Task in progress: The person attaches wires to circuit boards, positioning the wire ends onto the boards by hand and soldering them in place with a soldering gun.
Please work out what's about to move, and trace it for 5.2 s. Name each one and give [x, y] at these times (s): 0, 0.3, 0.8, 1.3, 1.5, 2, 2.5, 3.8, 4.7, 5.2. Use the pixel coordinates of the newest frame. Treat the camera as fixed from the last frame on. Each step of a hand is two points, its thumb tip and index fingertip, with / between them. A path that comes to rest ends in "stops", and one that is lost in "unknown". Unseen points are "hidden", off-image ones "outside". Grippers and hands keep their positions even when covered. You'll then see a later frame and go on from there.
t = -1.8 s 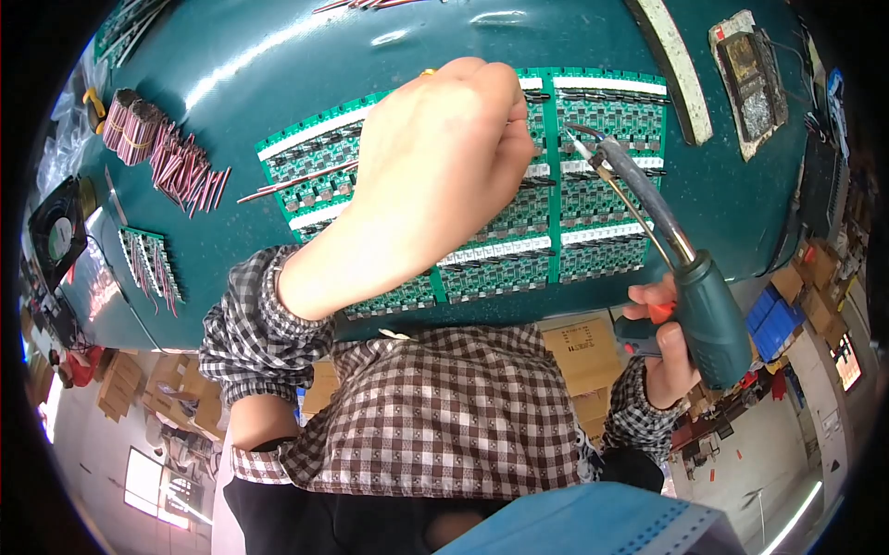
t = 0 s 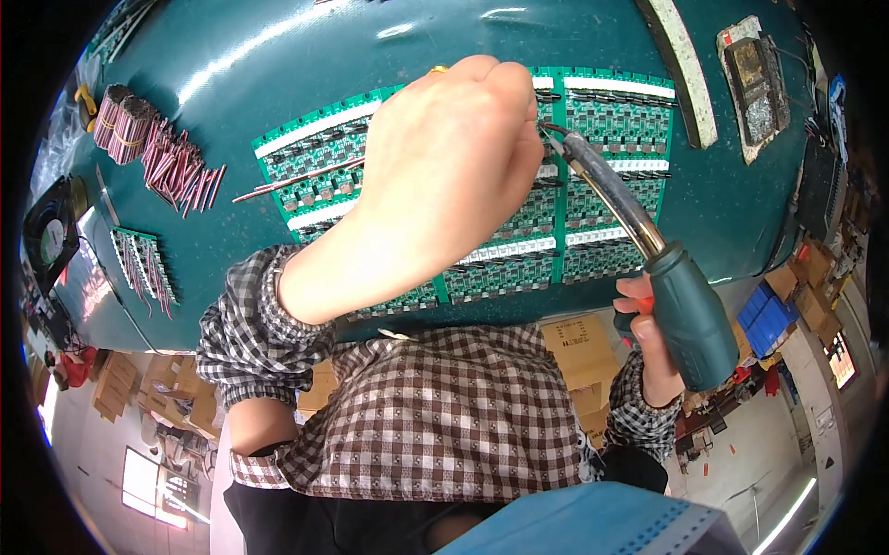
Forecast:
green soldering gun: [674, 271] [674, 271] [677, 276] [678, 277] [683, 278] [687, 273] [684, 270] [801, 248] [715, 287] [685, 278]
right hand: [613, 326]/[658, 264] [613, 326]/[660, 264] [616, 329]/[659, 269] [616, 328]/[660, 270] [624, 329]/[674, 267] [649, 324]/[661, 265] [655, 317]/[656, 263] [759, 274]/[785, 248] [681, 344]/[677, 285] [642, 325]/[653, 271]

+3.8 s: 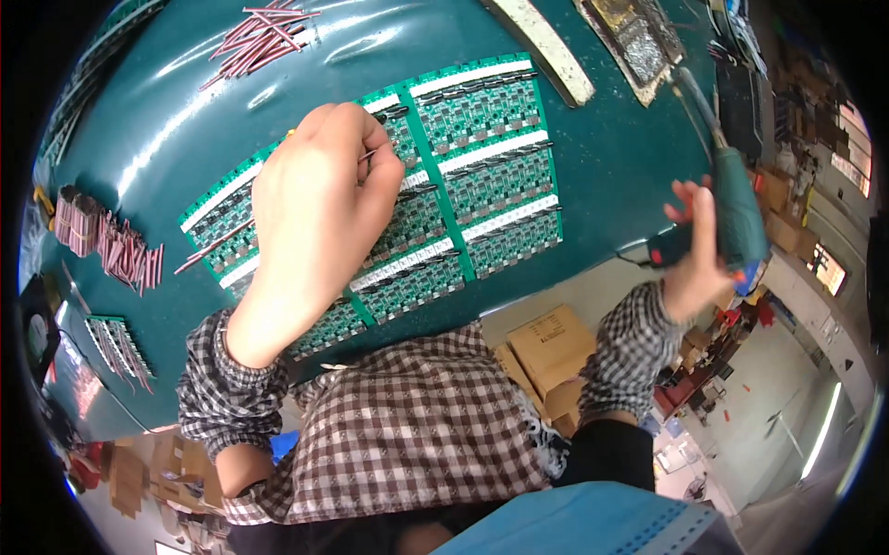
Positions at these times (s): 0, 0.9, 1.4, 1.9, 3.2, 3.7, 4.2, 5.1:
green soldering gun: [729, 173] [628, 244] [593, 246] [585, 245] [583, 245] [587, 246] [591, 242] [580, 241]
right hand: [692, 217]/[712, 180] [604, 312]/[590, 256] [559, 306]/[561, 250] [557, 302]/[563, 244] [535, 313]/[565, 242] [535, 313]/[562, 246] [561, 299]/[560, 246] [555, 299]/[548, 266]

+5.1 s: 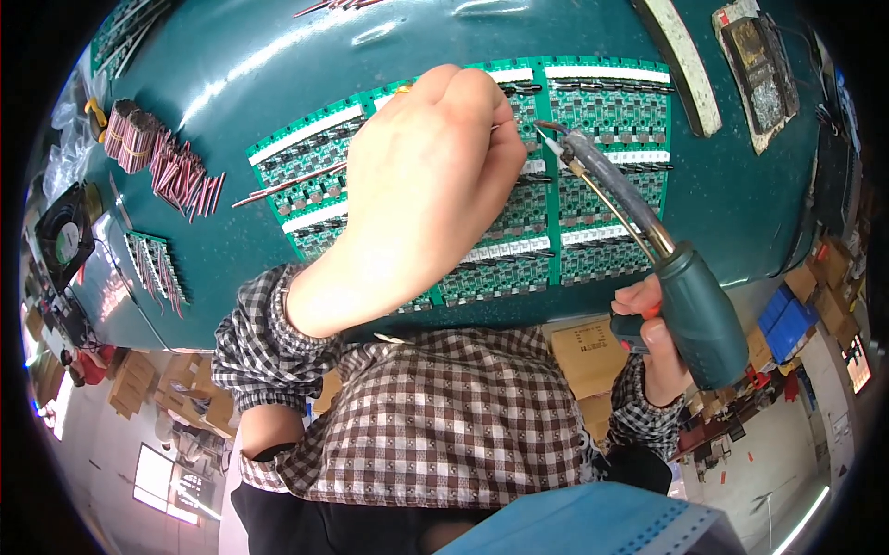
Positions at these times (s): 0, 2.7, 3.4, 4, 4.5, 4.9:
green soldering gun: [682, 271] [681, 273] [743, 263] [762, 263] stops
red, white and black wire: [496, 126] hidden [471, 131] [461, 128] [467, 131] [458, 131]
left hand: [496, 126]/[488, 123] [497, 129]/[490, 123] [460, 143]/[462, 133] [472, 178]/[489, 130] [473, 187]/[509, 138] [462, 189]/[520, 139]
right hand: [646, 324]/[642, 285] [614, 330]/[645, 278] [731, 305]/[704, 260] [759, 292]/[733, 257] stops

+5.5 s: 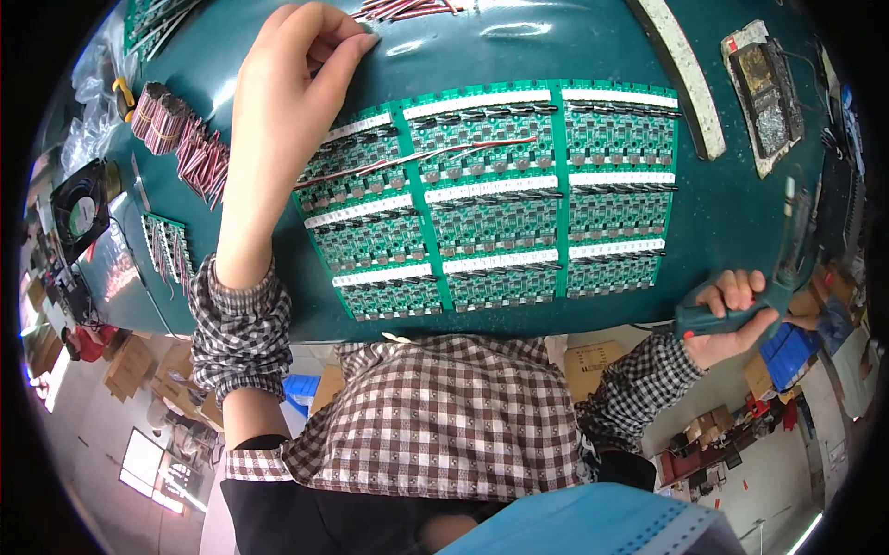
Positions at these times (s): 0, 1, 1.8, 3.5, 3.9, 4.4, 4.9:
green soldering gun: [776, 296] [820, 357] [765, 259] [807, 315] [756, 299] [713, 293] [694, 293]
red, white and black wire: hidden hidden [526, 199] [528, 141] [546, 140] [546, 137] hidden
left hand: [362, 41]/[355, 26] [373, 66]/[367, 60] [563, 228]/[567, 198] [548, 133]/[545, 122] [544, 137]/[542, 131] stops
right hand: [774, 319]/[757, 285] [802, 367]/[806, 324] [713, 300]/[717, 236] [778, 321]/[784, 282] [733, 340]/[729, 278] [679, 336]/[681, 286] [655, 331]/[664, 281]

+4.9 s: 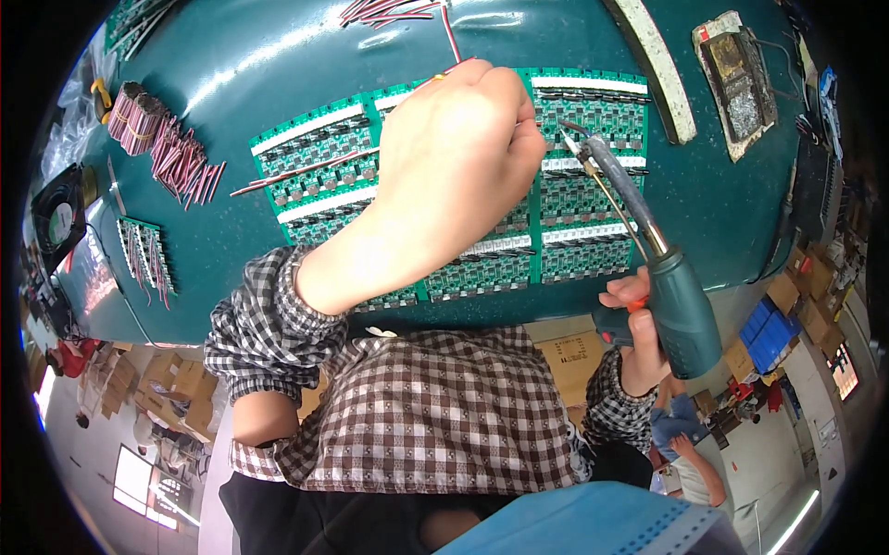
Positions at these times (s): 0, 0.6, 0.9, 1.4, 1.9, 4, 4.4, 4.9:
right hand: [634, 313]/[640, 263] [626, 313]/[635, 265] [622, 315]/[637, 268] [598, 315]/[624, 281] [596, 314]/[623, 281] [601, 313]/[621, 285] [600, 314]/[622, 283] [601, 319]/[642, 273]

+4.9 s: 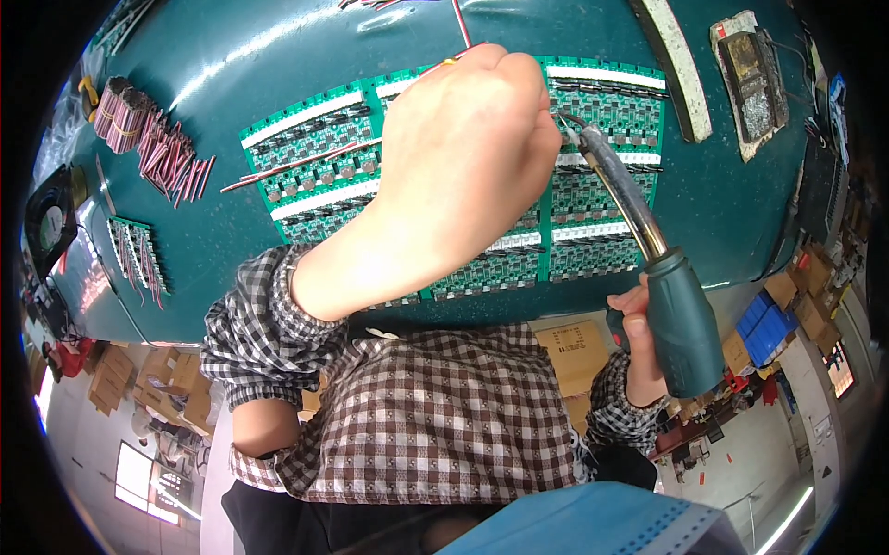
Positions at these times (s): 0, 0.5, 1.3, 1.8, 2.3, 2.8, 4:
right hand: [608, 319]/[651, 273] [617, 318]/[647, 284] [636, 319]/[643, 278] [611, 319]/[644, 278] [619, 317]/[641, 282] stops

